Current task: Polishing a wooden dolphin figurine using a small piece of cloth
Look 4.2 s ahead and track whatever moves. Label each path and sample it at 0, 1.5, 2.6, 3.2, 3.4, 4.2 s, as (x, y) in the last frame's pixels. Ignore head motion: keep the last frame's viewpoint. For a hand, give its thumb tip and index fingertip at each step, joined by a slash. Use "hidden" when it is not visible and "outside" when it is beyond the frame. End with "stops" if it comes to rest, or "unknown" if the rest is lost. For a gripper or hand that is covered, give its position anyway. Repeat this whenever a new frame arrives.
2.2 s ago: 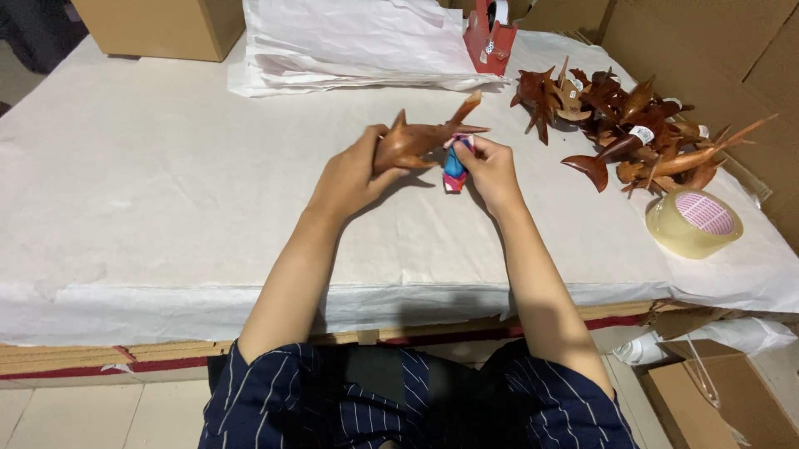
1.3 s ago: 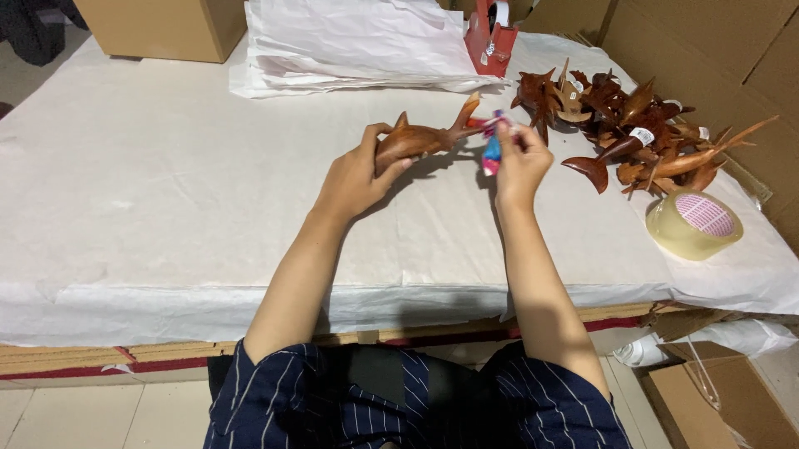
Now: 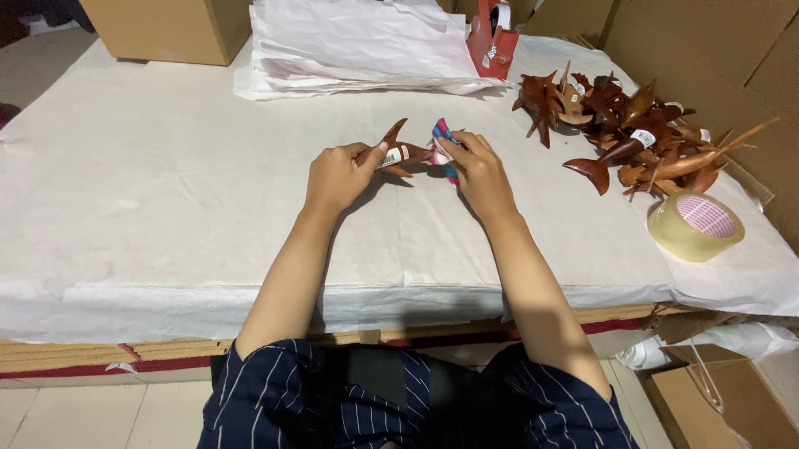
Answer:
small pink and blue cloth: (443, 150) (433, 163) (437, 155) (407, 171) (425, 164) (419, 152)
left hand: (384, 148)/(376, 162) (398, 181)/(390, 151) (398, 167)/(411, 138) (380, 173)/(389, 139) (393, 169)/(401, 141) (394, 165)/(399, 144)
right hand: (451, 159)/(438, 143) (433, 172)/(429, 157) (447, 152)/(444, 128) (406, 170)/(402, 160) (423, 162)/(422, 147) (427, 179)/(417, 138)

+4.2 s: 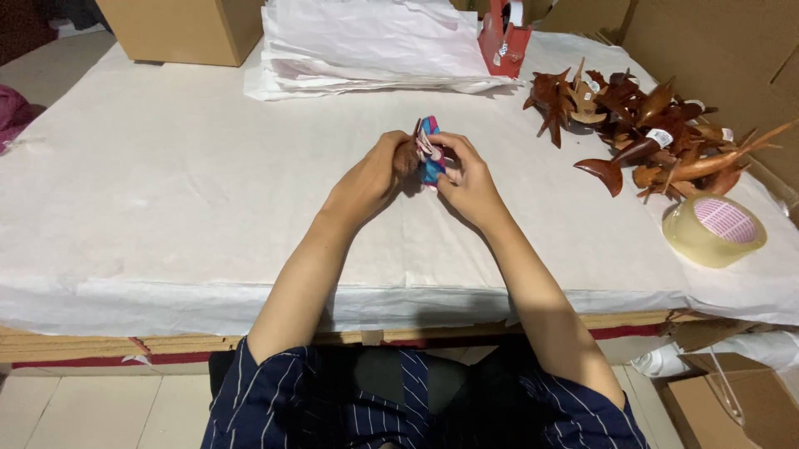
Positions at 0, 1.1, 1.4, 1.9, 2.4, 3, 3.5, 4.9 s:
wooden dolphin figurine: (407, 156) (421, 167) (409, 159) (418, 167) (406, 147) (408, 154) (406, 151) (394, 141)
small pink and blue cloth: (429, 152) (442, 158) (430, 155) (429, 151) (433, 155) (431, 158) (425, 160) (449, 141)
left hand: (403, 165)/(409, 144) (413, 180)/(420, 148) (404, 173)/(411, 141) (408, 181)/(416, 150) (395, 165)/(400, 135) (400, 168)/(410, 133) (399, 171)/(409, 137) (393, 161)/(392, 124)
right hand: (437, 179)/(427, 138) (437, 171)/(434, 153) (429, 170)/(422, 153) (428, 176)/(419, 150) (441, 160)/(430, 149) (446, 167)/(424, 160) (440, 164)/(424, 155) (443, 150)/(445, 131)

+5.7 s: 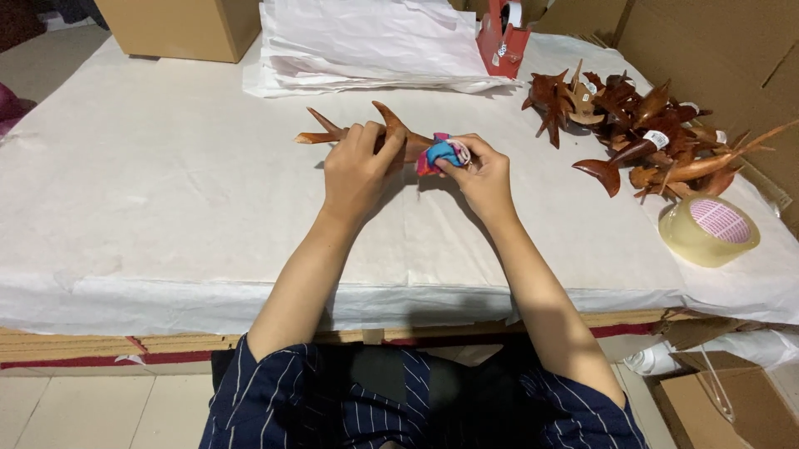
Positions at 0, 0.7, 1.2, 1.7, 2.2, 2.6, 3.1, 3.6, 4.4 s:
wooden dolphin figurine: (395, 141) (368, 120) (406, 166) (408, 172) (417, 172) (413, 163) (416, 143) (400, 120) (444, 129)
small pink and blue cloth: (442, 155) (467, 127) (440, 163) (434, 187) (436, 182) (436, 175) (433, 182) (443, 144) (456, 152)
left hand: (396, 138)/(397, 134) (357, 107)/(346, 84) (405, 140)/(415, 141) (410, 146)/(421, 150) (425, 162)/(424, 144) (419, 153)/(415, 127) (417, 172)/(403, 143) (403, 165)/(368, 102) (432, 180)/(408, 119)
right hand: (435, 161)/(445, 141) (477, 133)/(461, 131) (446, 143)/(432, 163) (434, 154)/(424, 176) (441, 148)/(433, 174) (429, 151)/(430, 168) (433, 146)/(430, 171) (479, 124)/(438, 140) (461, 134)/(459, 142)

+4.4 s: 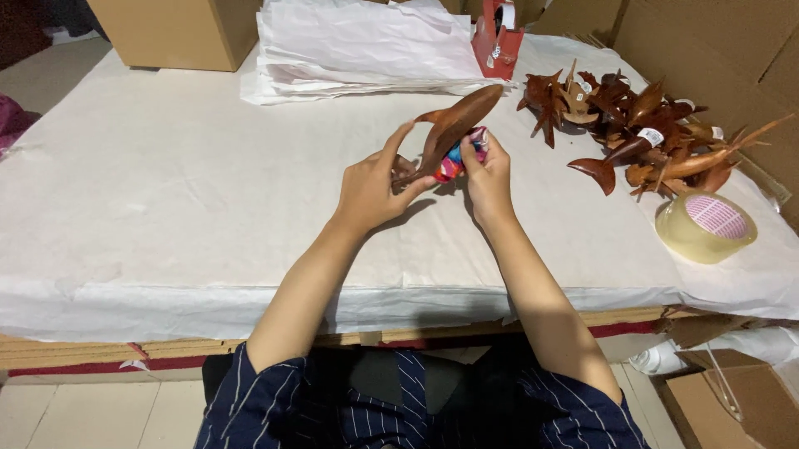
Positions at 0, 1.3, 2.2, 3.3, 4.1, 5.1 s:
wooden dolphin figurine: (447, 131) (437, 140) (429, 137) (401, 138) (399, 143) (358, 121)
small pink and blue cloth: (459, 155) (453, 174) (422, 209) (450, 183) (437, 198) (470, 153)
left hand: (435, 183)/(410, 122) (423, 171)/(419, 149) (437, 169)/(433, 145) (390, 124)/(385, 121) (383, 124)/(384, 115) (334, 109)/(322, 103)
right hand: (464, 136)/(462, 144) (459, 144)/(454, 157) (418, 188)/(425, 191) (435, 159)/(436, 156) (425, 191)/(436, 188) (501, 130)/(471, 143)

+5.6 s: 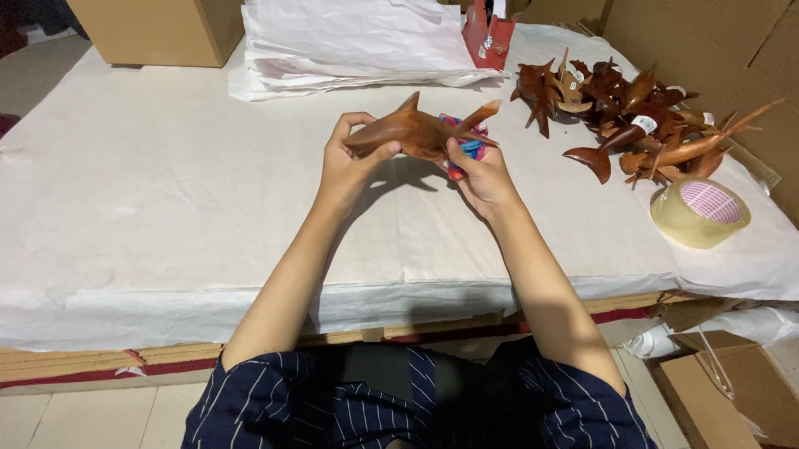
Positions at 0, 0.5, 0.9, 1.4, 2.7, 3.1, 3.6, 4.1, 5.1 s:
wooden dolphin figurine: (412, 132) (407, 126) (391, 119) (375, 124) (391, 131) (402, 135) (396, 132) (368, 122) (386, 145)
small pink and blue cloth: (466, 147) (473, 149) (462, 116) (421, 132) (446, 151) (456, 156) (454, 145) (478, 122) (436, 164)
left hand: (401, 146)/(377, 122) (402, 141)/(373, 117) (387, 130)/(357, 114) (357, 112)/(343, 120) (379, 125)/(361, 112) (396, 141)/(375, 121) (391, 136)/(367, 120) (334, 106)/(325, 109) (353, 114)/(355, 130)
right hand: (442, 125)/(443, 131) (470, 125)/(464, 145) (465, 131)/(475, 100) (431, 142)/(417, 130) (445, 141)/(443, 153) (457, 147)/(456, 152) (454, 139)/(456, 147) (478, 126)/(480, 125) (434, 163)/(434, 143)

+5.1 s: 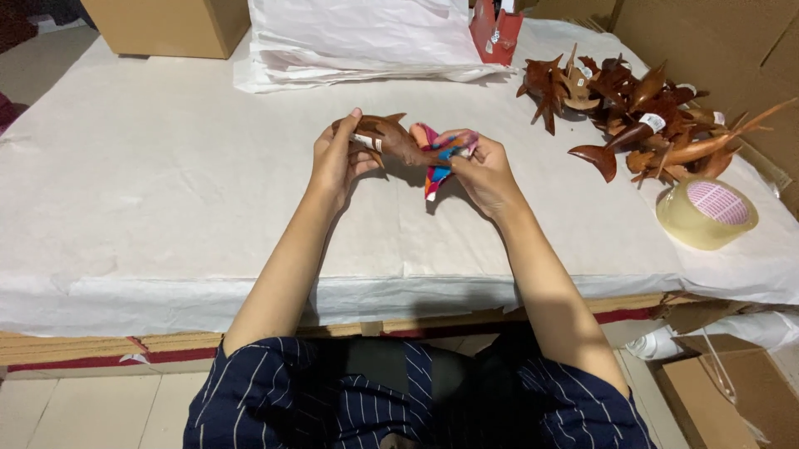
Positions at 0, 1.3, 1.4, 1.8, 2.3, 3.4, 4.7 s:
wooden dolphin figurine: (392, 140) (377, 126) (380, 125) (356, 114) (389, 125) (400, 122) (394, 126)
small pink and blue cloth: (442, 160) (448, 160) (448, 159) (467, 147) (447, 161) (457, 170) (428, 164)
left hand: (359, 108)/(361, 124) (350, 107)/(339, 111) (353, 108)/(340, 108) (326, 99)/(315, 105) (382, 114)/(359, 97) (390, 121)/(361, 104) (381, 117)/(363, 103)
right hand: (440, 158)/(440, 138) (446, 153)/(439, 130) (452, 151)/(449, 131) (479, 136)/(478, 127) (448, 149)/(457, 131) (444, 140)/(449, 156) (412, 177)/(423, 154)

